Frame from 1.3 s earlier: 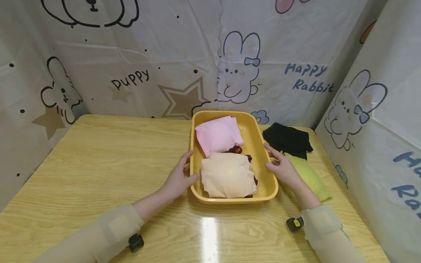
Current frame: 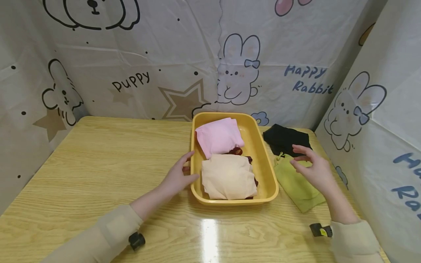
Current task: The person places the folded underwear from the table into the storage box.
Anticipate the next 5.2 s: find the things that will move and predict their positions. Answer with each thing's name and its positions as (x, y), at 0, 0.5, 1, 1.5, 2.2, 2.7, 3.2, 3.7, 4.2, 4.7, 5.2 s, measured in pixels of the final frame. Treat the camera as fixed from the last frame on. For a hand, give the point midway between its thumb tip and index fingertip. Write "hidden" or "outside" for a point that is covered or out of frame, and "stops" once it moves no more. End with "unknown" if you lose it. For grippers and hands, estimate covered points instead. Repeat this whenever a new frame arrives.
folded yellow-green bra: (302, 183) (302, 183) (302, 183) (302, 183) (302, 183) (300, 183) (302, 184) (303, 181) (299, 177) (295, 174) (296, 174)
right hand: (288, 153) (298, 152) (302, 154) (302, 162) (301, 167) (301, 171) (302, 174) (304, 168) (301, 163) (296, 156) (294, 160)

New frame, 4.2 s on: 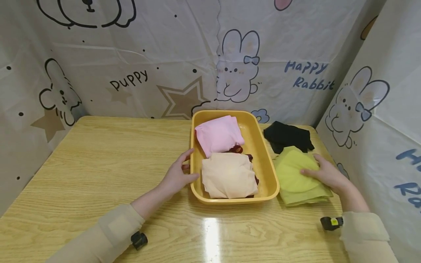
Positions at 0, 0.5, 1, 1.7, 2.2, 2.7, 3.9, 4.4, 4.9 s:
folded yellow-green bra: (300, 176) (296, 173) (298, 173) (300, 171) (298, 170) (296, 168) (286, 156) (267, 156) (250, 158)
right hand: (302, 160) (297, 154) (295, 158) (298, 157) (295, 155) (296, 150) (291, 137) (276, 137) (260, 142)

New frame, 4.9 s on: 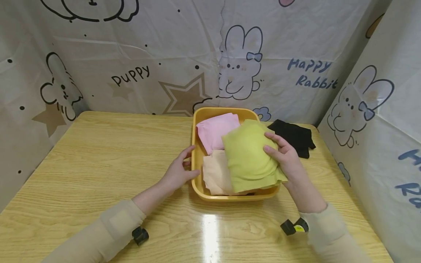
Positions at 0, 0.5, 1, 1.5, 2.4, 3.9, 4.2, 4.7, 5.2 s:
folded yellow-green bra: (252, 156) (240, 159) (232, 164) (230, 167) stops
right hand: (262, 141) (250, 146) (242, 153) (239, 156) (238, 157) (262, 141) (270, 136) (282, 128) (293, 126)

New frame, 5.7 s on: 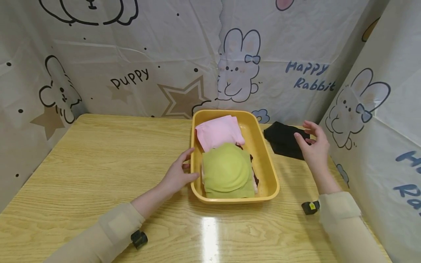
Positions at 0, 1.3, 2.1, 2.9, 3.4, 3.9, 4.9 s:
right hand: (297, 127) (305, 132) (303, 134) (297, 137) (295, 138) (296, 137) (297, 131)

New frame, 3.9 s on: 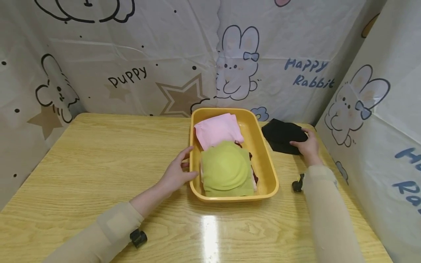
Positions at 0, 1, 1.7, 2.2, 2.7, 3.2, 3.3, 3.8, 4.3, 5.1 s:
folded black bra: (285, 136) (286, 134) (288, 131) (291, 127) (293, 123) (294, 119) (294, 118) (291, 113) (282, 111) (263, 111)
right hand: (295, 135) (296, 128) (300, 123) (304, 120) (307, 116) (310, 111) (310, 111) (309, 107) (301, 105) (284, 106)

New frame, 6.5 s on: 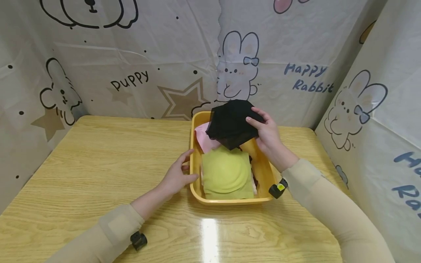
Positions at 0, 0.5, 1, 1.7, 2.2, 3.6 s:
folded black bra: (234, 123) (226, 125) (220, 128) stops
right hand: (247, 112) (239, 113) (232, 117) (232, 124) (235, 125) (248, 117)

